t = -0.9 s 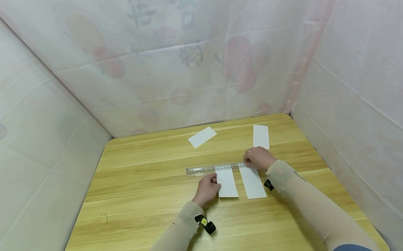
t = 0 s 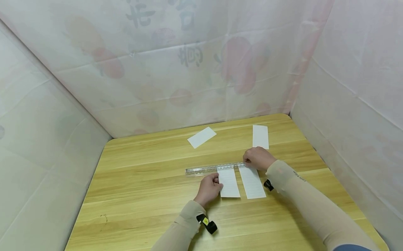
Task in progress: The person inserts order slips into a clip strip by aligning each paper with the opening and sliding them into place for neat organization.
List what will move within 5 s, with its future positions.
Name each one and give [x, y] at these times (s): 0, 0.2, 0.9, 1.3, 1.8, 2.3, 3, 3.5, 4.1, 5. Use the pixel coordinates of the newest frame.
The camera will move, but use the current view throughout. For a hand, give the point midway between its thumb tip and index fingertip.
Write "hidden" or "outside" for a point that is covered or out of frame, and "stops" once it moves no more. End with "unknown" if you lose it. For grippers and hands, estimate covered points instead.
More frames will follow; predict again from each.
left hand: [226, 179] [227, 179] [228, 179] [229, 179] [231, 179] [236, 181] unknown

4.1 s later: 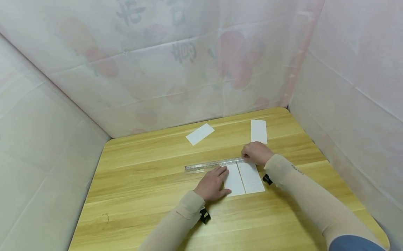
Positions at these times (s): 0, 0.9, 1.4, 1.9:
left hand: [236, 182] [213, 169] [190, 166] unknown

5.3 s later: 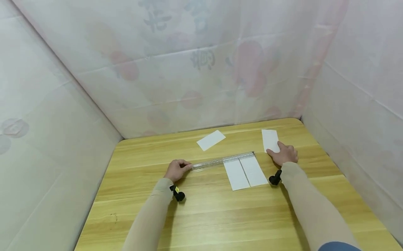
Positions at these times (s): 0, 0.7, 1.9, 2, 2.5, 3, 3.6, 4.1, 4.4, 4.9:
white paper order slip: [271, 141] [271, 143] [268, 132] [268, 132] [274, 143] [277, 157] [280, 156] stops
right hand: [280, 146] [282, 147] [278, 144] [273, 143] [277, 156] [290, 164] [294, 165] [295, 160] stops

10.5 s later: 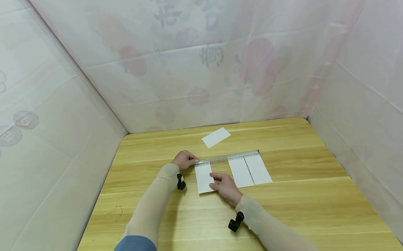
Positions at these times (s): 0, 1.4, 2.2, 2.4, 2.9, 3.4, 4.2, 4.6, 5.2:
white paper order slip: [205, 177] [205, 175] [205, 173] [205, 174] [206, 173] [207, 172] [209, 171] stops
right hand: [215, 180] [216, 180] [216, 179] [217, 179] [218, 179] [219, 178] [221, 177] stops

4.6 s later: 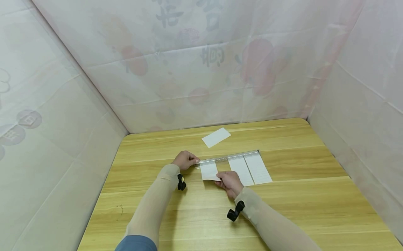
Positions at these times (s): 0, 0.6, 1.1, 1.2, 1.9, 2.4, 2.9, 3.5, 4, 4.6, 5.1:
white paper order slip: [210, 170] [211, 170] [212, 170] [212, 170] [213, 170] [214, 170] [215, 170] [216, 169] [217, 169] stops
right hand: [222, 176] [223, 176] [224, 176] [225, 175] [226, 176] [226, 176] [228, 175] [229, 175] [230, 174] stops

